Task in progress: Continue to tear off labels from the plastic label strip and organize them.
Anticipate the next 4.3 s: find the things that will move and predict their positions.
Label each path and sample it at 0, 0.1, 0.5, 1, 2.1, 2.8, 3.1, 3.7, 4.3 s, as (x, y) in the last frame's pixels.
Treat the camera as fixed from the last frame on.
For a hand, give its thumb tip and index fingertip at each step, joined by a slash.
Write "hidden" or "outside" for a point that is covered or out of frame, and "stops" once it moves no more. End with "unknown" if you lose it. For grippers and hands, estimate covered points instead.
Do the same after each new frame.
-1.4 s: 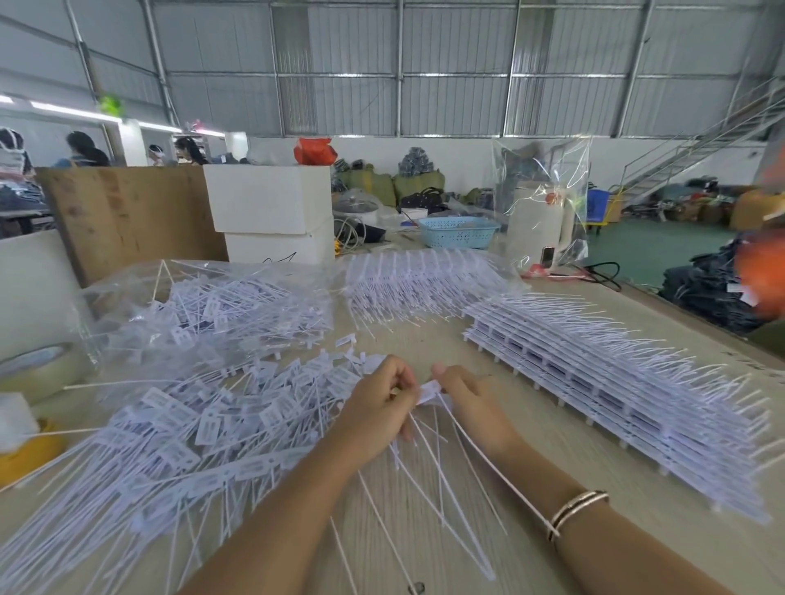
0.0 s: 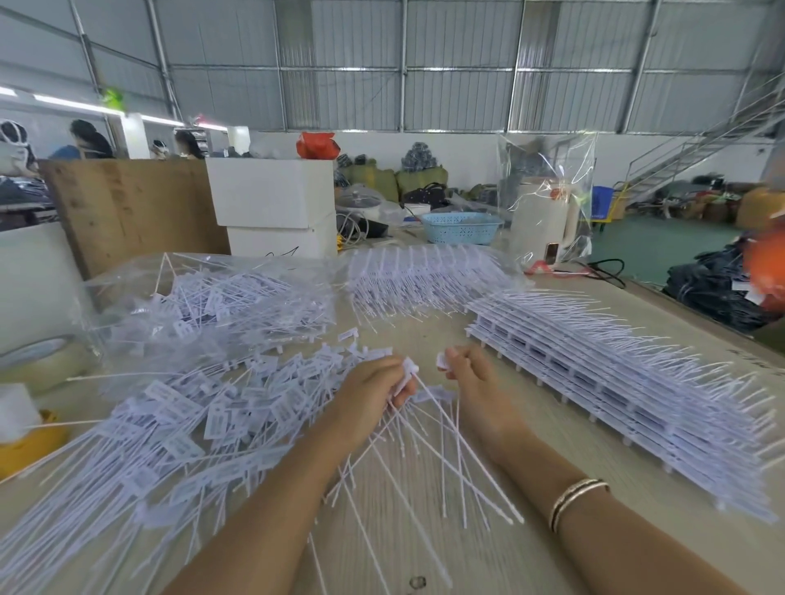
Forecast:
white plastic label strip: (288, 456) (291, 457) (293, 445) (294, 442) (299, 443) (335, 353) (357, 366) (334, 379) (361, 376)
left hand: (402, 362)/(408, 395) (409, 373)/(422, 394) (408, 370)/(411, 374) (413, 372)/(399, 403) (413, 383)/(418, 400) (437, 346)/(426, 352) (432, 348)/(432, 361) (413, 341)/(429, 342) (405, 350)/(401, 376)
right hand: (449, 350)/(436, 360) (447, 353)/(443, 339) (417, 373)/(414, 394) (418, 377)/(417, 387) (408, 377)/(410, 400) (429, 359)/(437, 378) (429, 358)/(423, 371) (448, 350)/(436, 337) (450, 351)/(443, 372)

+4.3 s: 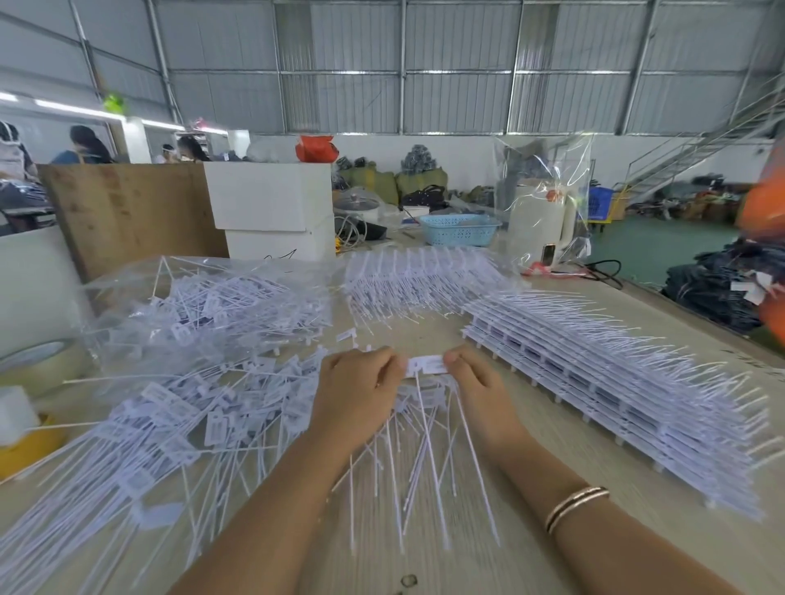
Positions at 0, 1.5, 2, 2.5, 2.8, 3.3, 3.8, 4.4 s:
white plastic label strip: (356, 378) (358, 379) (377, 375) (381, 379) (373, 370) (389, 383) (400, 383) (410, 375)
white label with tail: hidden hidden hidden (437, 371) (477, 350) hidden hidden hidden
left hand: (399, 351)/(395, 378) (390, 342)/(395, 372) (405, 355)/(413, 364) (406, 356)/(404, 386) (373, 334)/(381, 364) (402, 370)/(416, 377) (406, 361)/(389, 391) (409, 347)/(427, 372)
right hand: (444, 353)/(436, 373) (434, 356)/(426, 338) (431, 358)/(427, 380) (415, 372)/(415, 380) (458, 345)/(452, 354) (413, 369)/(410, 386) (416, 378)/(412, 382) (425, 358)/(426, 377)

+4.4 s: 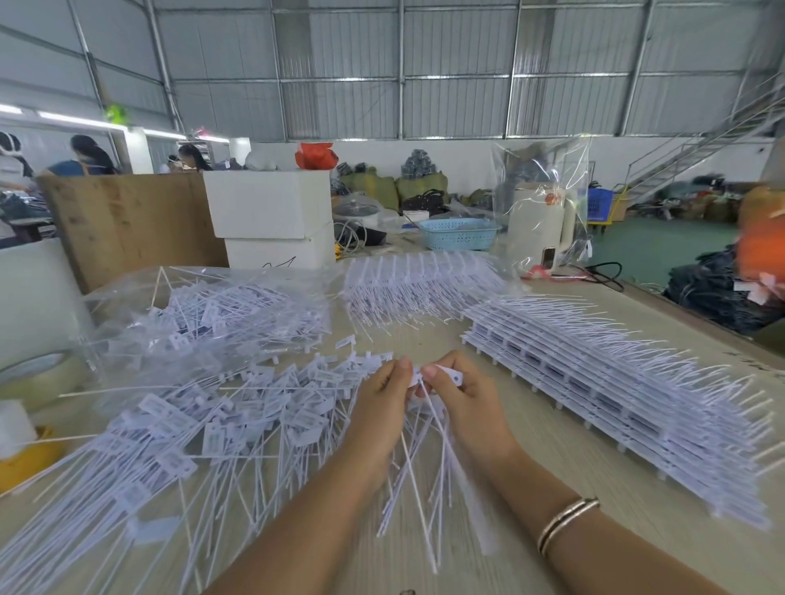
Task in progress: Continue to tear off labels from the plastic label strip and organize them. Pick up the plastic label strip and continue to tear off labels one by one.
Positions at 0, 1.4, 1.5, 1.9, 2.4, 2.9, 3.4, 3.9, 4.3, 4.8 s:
white plastic label strip: (407, 383) (404, 376) (404, 376) (384, 364) hidden hidden hidden hidden hidden hidden
bunch of loose white labels: hidden (407, 434) (407, 434) (407, 434) (407, 434) (410, 410) (381, 375) (362, 391) (358, 391) (329, 373)
white label with tail: hidden (430, 378) (427, 377) (457, 357) hidden hidden hidden hidden hidden hidden
left hand: (406, 355)/(425, 380) (404, 361)/(403, 392) (399, 361)/(409, 380) (375, 346)/(386, 360) (425, 350)/(400, 363) (462, 448)/(391, 403) (370, 406)/(364, 376) (311, 390)/(281, 367) (401, 400)/(398, 359) (361, 399)/(355, 374)
right hand: (422, 366)/(423, 385) (410, 379)/(411, 393) (410, 379)/(405, 390) (442, 351)/(434, 367) (476, 340)/(475, 320) (446, 373)/(437, 372) (456, 362)/(433, 360) (453, 363)/(429, 365) (476, 372)/(461, 368) (538, 374)/(530, 370)

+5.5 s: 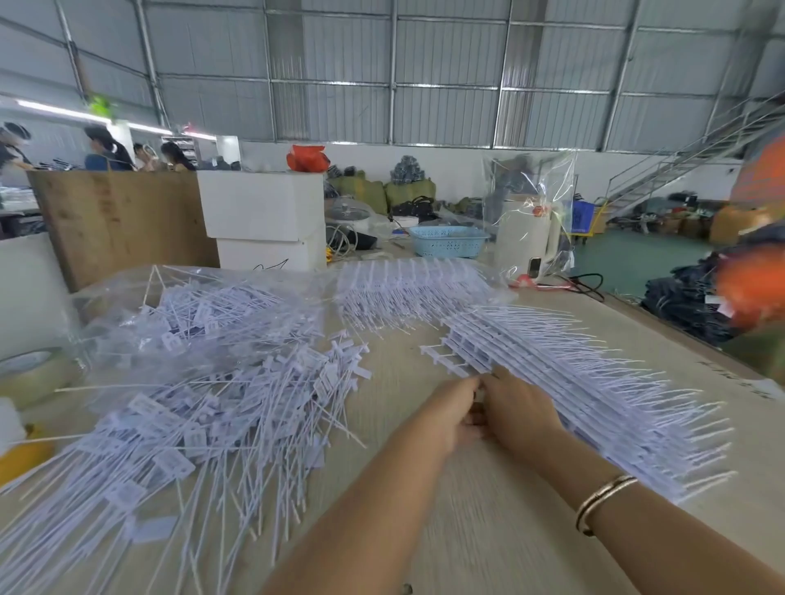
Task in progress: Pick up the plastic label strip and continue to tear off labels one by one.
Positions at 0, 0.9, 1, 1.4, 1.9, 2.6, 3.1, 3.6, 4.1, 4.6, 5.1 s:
white plastic label strip: (472, 378) (407, 473) (403, 469) (355, 439) (330, 361) (303, 408) (295, 412) (268, 420) (269, 424) (280, 423) (264, 427)
stack of white label strips: (589, 389) (578, 402) (578, 401) (585, 398) (581, 404) stops
left hand: (487, 384)/(494, 392) (396, 387)/(399, 397) (404, 381)/(405, 397) (376, 345)/(382, 348) (389, 345)/(360, 366) (418, 378)/(409, 406) (410, 373)/(424, 381) (399, 378)/(411, 360) (390, 380)/(386, 408) (399, 381)/(388, 417) (385, 360)/(383, 398)
right hand: (489, 393)/(477, 381) (474, 396)/(464, 396) (474, 384)/(455, 376) (475, 397)/(470, 382) (466, 339)/(424, 360) (424, 382)/(433, 408) (411, 385)/(418, 401) (419, 380)/(417, 364) (416, 384)/(415, 401) (403, 402)/(418, 415) (412, 380)/(404, 391)

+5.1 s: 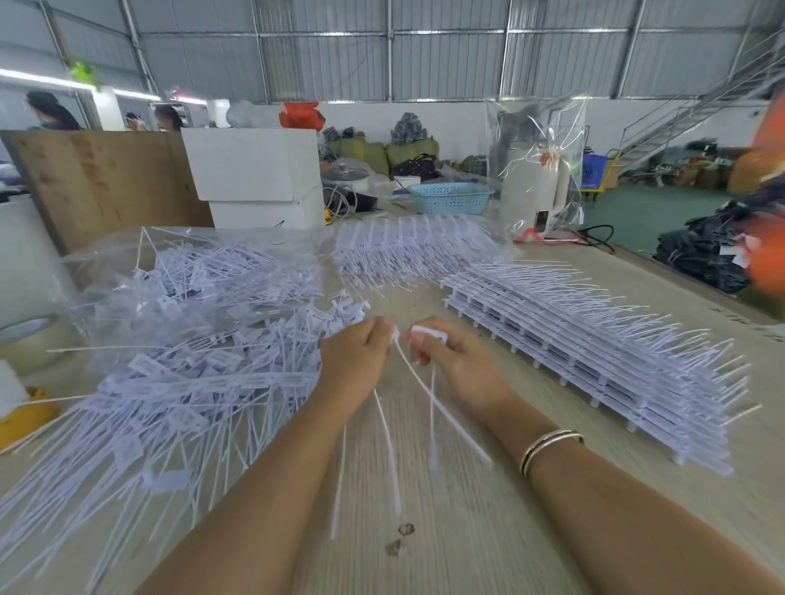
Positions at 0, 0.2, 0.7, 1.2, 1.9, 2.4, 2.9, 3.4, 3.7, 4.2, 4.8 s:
white plastic label strip: (264, 382) (264, 385) (276, 381) (288, 373) (296, 382) (299, 381) (298, 374) (312, 380) stops
left hand: (384, 313)/(383, 350) (379, 317)/(380, 350) (390, 331)/(397, 327) (399, 325)/(392, 350) (396, 306)/(397, 346) (392, 309)/(400, 349) (387, 324)/(384, 343) (397, 315)/(405, 346) (398, 314)/(411, 337) (387, 307)/(404, 346) (399, 325)/(403, 320)
right hand: (412, 331)/(404, 342) (414, 334)/(407, 342) (400, 352)/(396, 367) (404, 345)/(405, 359) (417, 320)/(404, 328) (425, 335)/(410, 341) (423, 332)/(422, 350) (409, 333)/(406, 346) (411, 330)/(405, 341) (446, 305)/(440, 316) (396, 333)/(402, 354)

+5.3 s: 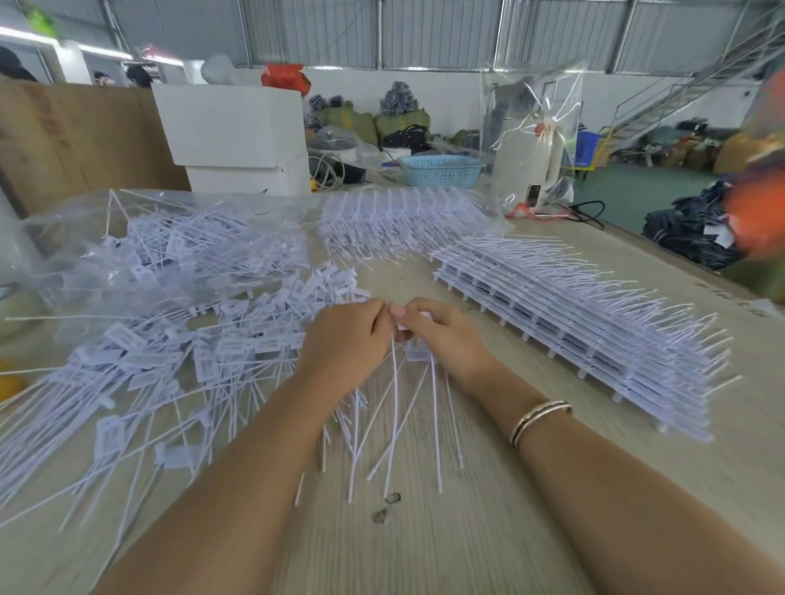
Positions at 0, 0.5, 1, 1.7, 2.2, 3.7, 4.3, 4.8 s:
white plastic label strip: (300, 343) (314, 342) (322, 347) (319, 352) (315, 348) (341, 342) (317, 297) (328, 294)
white label with tail: hidden hidden hidden hidden hidden (425, 319) (449, 299) hidden
left hand: (386, 298)/(379, 327) (383, 287)/(388, 326) (382, 276)/(381, 321) (375, 272)/(382, 317) (380, 279)/(385, 320) (387, 295)/(379, 330) (308, 247)/(319, 283) (321, 245)/(333, 279)
right hand: (391, 306)/(396, 330) (394, 297)/(397, 320) (402, 292)/(398, 314) (396, 289)/(395, 313) (383, 305)/(398, 328) (390, 314)/(403, 337) (427, 283)/(425, 304) (380, 313)/(360, 344)

